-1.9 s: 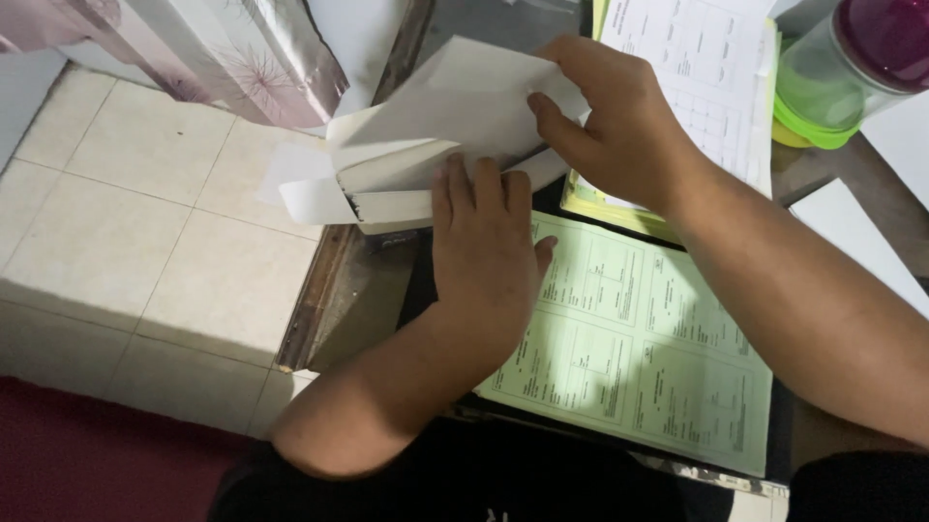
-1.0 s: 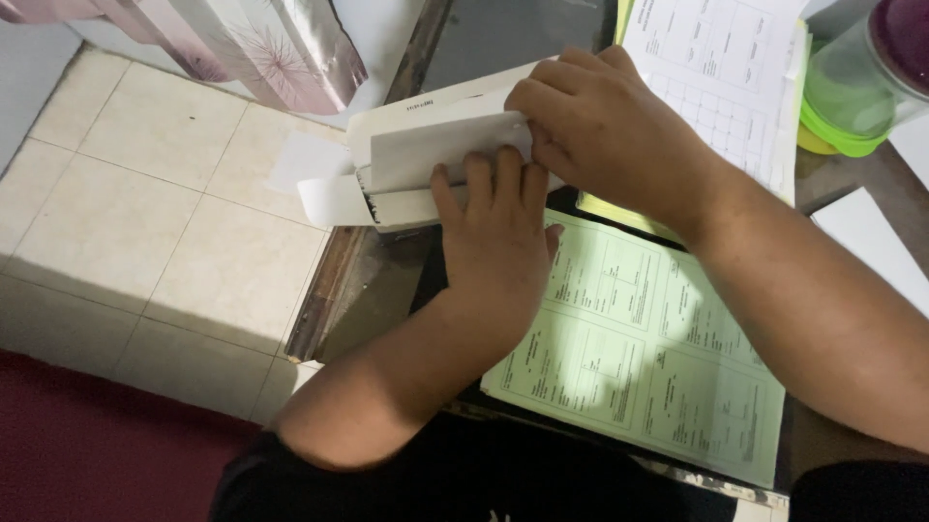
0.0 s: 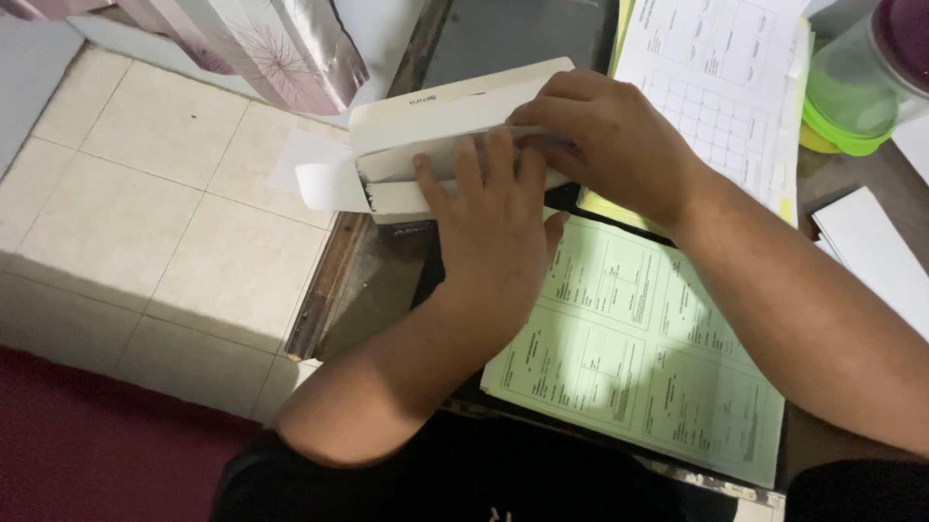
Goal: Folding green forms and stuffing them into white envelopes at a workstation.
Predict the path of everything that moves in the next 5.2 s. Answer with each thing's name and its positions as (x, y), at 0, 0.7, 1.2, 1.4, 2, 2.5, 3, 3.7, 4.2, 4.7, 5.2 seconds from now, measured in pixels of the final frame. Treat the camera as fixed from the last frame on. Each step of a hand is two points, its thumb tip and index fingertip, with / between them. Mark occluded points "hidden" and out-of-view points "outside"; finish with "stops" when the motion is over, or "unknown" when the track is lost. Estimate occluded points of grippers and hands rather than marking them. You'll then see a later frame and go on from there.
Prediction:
white envelope: (883, 254) (883, 254) (883, 254) (883, 254) (883, 254) (883, 254) (907, 276) outside (834, 245) (789, 249) (757, 245)
left hand: (554, 216)/(523, 160) (562, 211)/(515, 150) (561, 226)/(522, 117) (597, 182)/(536, 83) (586, 210)/(550, 94) (673, 268)/(706, 225) (676, 282)/(672, 280) (671, 286)/(668, 287) (722, 363)/(780, 315) (679, 263)/(667, 257) (680, 265)/(666, 194)
right hand: (525, 143)/(514, 130) (586, 130)/(580, 126) (599, 178)/(600, 93) (608, 169)/(627, 90) (751, 203)/(809, 115) (755, 250)/(767, 206) (847, 275)/(887, 241) outside (824, 276)/(857, 237) (768, 275)/(801, 214) (726, 291)/(762, 227)

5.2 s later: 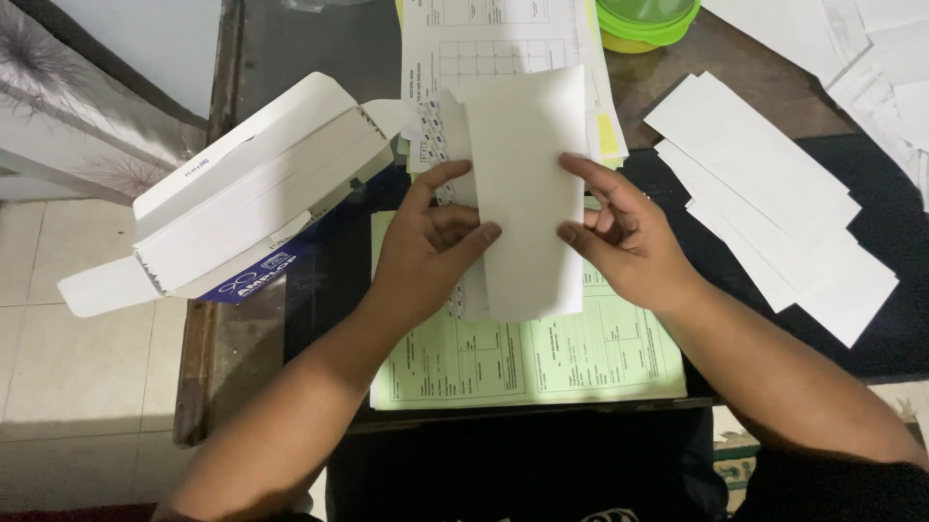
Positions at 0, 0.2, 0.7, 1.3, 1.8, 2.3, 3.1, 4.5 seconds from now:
white envelope: (523, 193) (525, 199) (622, 100) (535, 122) stops
green printed form: hidden (469, 189) (407, 162) (498, 178) (530, 197) (532, 162) (557, 148) (538, 313)
left hand: (492, 231)/(464, 166) (489, 233)/(453, 181) (415, 194)/(416, 167) (483, 221)/(481, 213) (487, 232)/(477, 198) (440, 203)/(437, 184) (396, 174)/(401, 186) (394, 308)/(374, 348)
right hand: (566, 233)/(567, 162) (559, 238)/(555, 174) (644, 159)/(655, 118) (580, 215)/(539, 178) (588, 251)/(542, 208) (617, 213)/(583, 163) (701, 136)/(661, 118) (669, 302)/(698, 336)

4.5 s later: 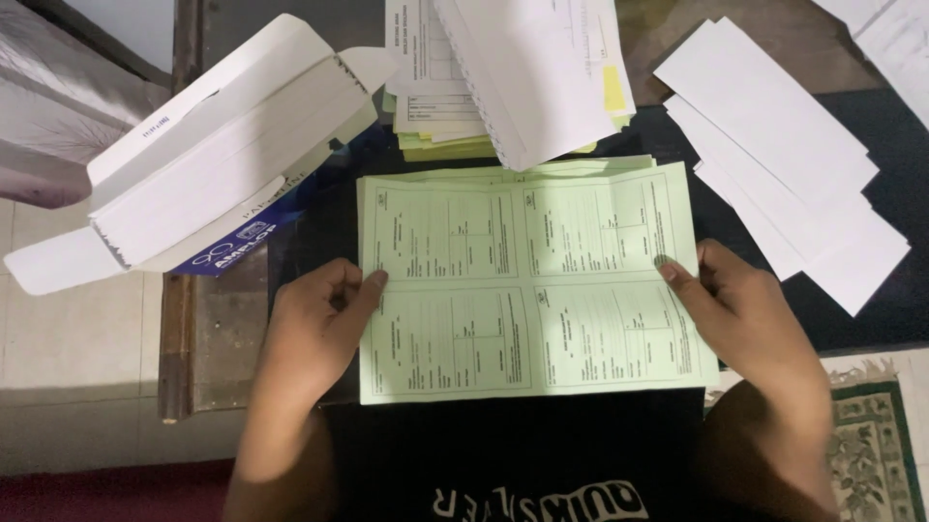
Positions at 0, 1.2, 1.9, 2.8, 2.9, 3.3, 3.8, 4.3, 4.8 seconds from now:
green printed form: (530, 283) (520, 268) stops
left hand: (378, 278)/(357, 320) (530, 279)/(517, 221) (521, 276)/(506, 217) (518, 287)/(463, 211) (513, 291)/(450, 211) (485, 293)/(419, 211) (482, 293)/(421, 212) (429, 268)/(391, 206) (465, 291)/(428, 232)
right hand: (668, 271)/(697, 306) (539, 281)/(534, 221) (529, 282)/(530, 223) (532, 283)/(557, 213) (533, 282)/(565, 211) (536, 283)/(574, 210) (589, 261)/(637, 196) (664, 244)/(682, 176) (677, 220)/(660, 159)

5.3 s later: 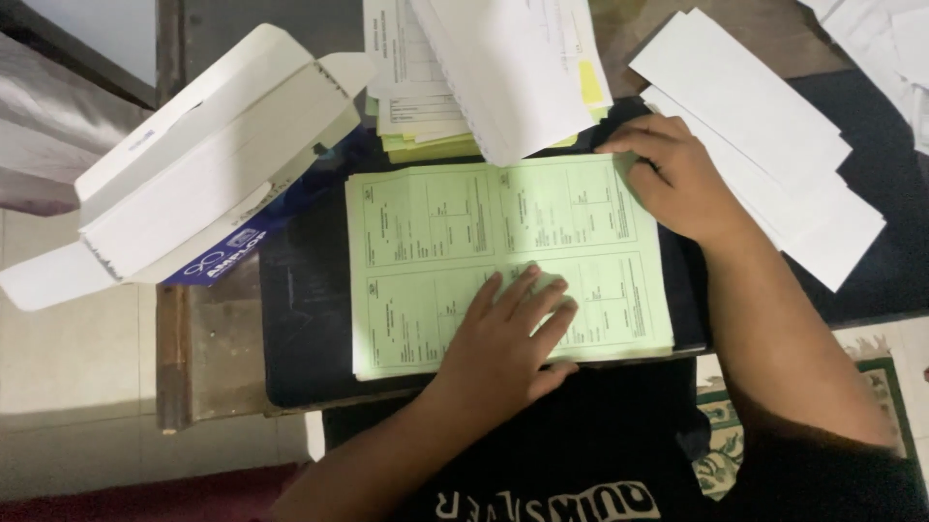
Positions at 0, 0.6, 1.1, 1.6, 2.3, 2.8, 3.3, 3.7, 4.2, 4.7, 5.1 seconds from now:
left hand: (569, 367)/(569, 308) (570, 364)/(569, 304) (564, 368)/(564, 303) (533, 312)/(492, 242) (532, 288)/(515, 206) (532, 296)/(515, 210) (469, 290)/(449, 205) (439, 296)/(425, 210) (442, 308)/(419, 204) (441, 321)/(423, 210) (444, 320)/(421, 209)
right hand: (635, 160)/(600, 151) (613, 191)/(597, 167) (543, 282)/(533, 209) (570, 259)/(580, 190) (572, 266)/(578, 193) (572, 269)/(573, 196) (573, 268)/(573, 198) (573, 268)/(573, 198) (549, 284)/(535, 214) (453, 318)/(415, 300) (517, 289)/(498, 216)

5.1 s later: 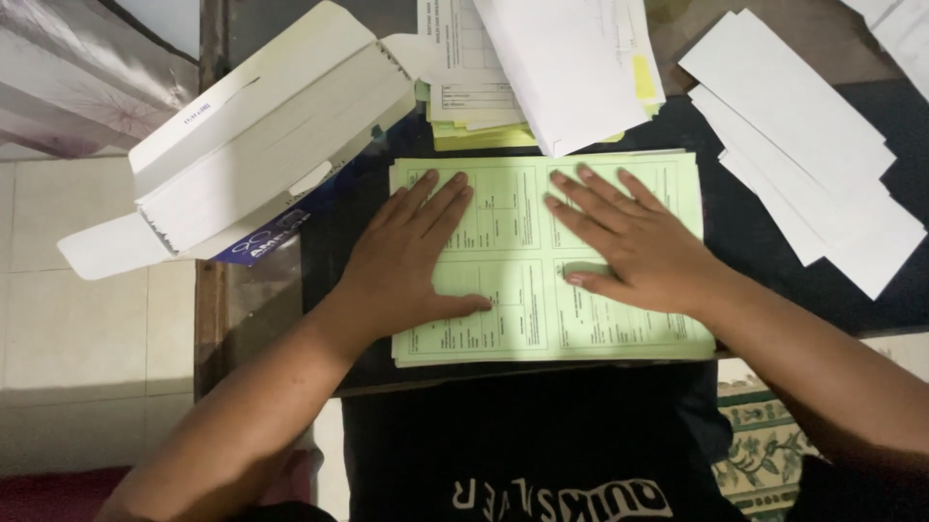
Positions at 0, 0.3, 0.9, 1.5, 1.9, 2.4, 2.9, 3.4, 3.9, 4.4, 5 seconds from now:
left hand: (489, 308)/(470, 194) (491, 307)/(469, 194) (634, 311)/(648, 206) (536, 272)/(498, 180) (509, 273)/(467, 180) (508, 274)/(471, 181) (509, 274)/(467, 183) (508, 274)/(462, 187) (698, 331)/(643, 223) (628, 311)/(551, 215) (517, 275)/(437, 201)
right hand: (561, 280)/(545, 205) (613, 272)/(606, 194) (618, 271)/(623, 194) (623, 270)/(624, 190) (623, 276)/(622, 191) (485, 291)/(463, 215) (557, 281)/(581, 199) (605, 273)/(633, 196) (616, 276)/(630, 189) (613, 266)/(634, 191) (613, 267)/(634, 192)

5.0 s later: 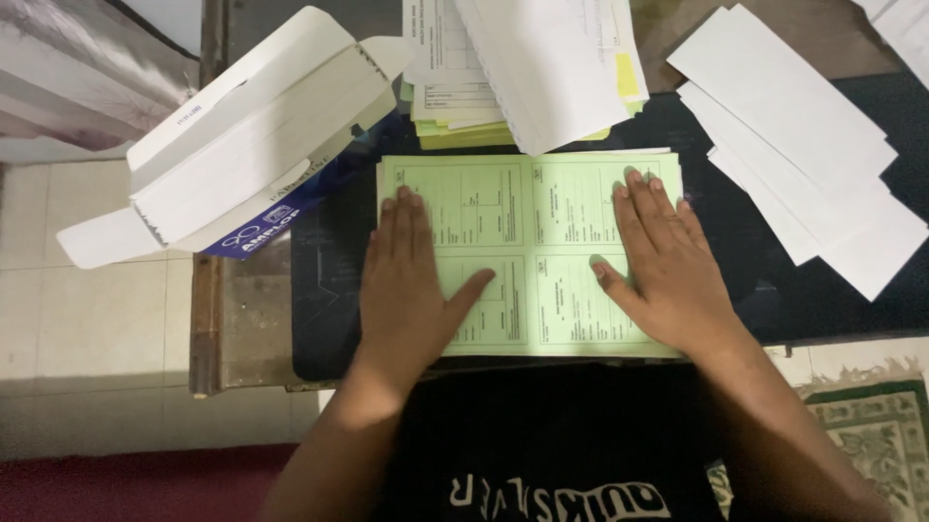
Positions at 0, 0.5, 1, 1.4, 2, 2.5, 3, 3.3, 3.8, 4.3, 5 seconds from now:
white envelope: (540, 59) (540, 59) (540, 59) (540, 59) (540, 59) (540, 59) (540, 59) (540, 59) (540, 59) (526, 108) (513, 142)
left hand: (493, 274)/(416, 201) (486, 272)/(416, 200) (485, 275)/(417, 203) (485, 274)/(416, 204) (577, 296)/(547, 194) (521, 267)/(482, 175) (489, 250)/(458, 161) (481, 241)/(455, 159) (501, 178)/(494, 147) (493, 168)/(493, 111) (501, 182)/(515, 158)
right hand: (591, 267)/(615, 193) (551, 288)/(557, 213) (493, 283)/(509, 206) (578, 237)/(611, 175) (593, 235)/(633, 170) (597, 242)/(633, 173) (601, 246)/(626, 179) (602, 252)/(619, 185) (603, 185)/(593, 109) (614, 166)/(598, 155) (624, 232)/(576, 178)

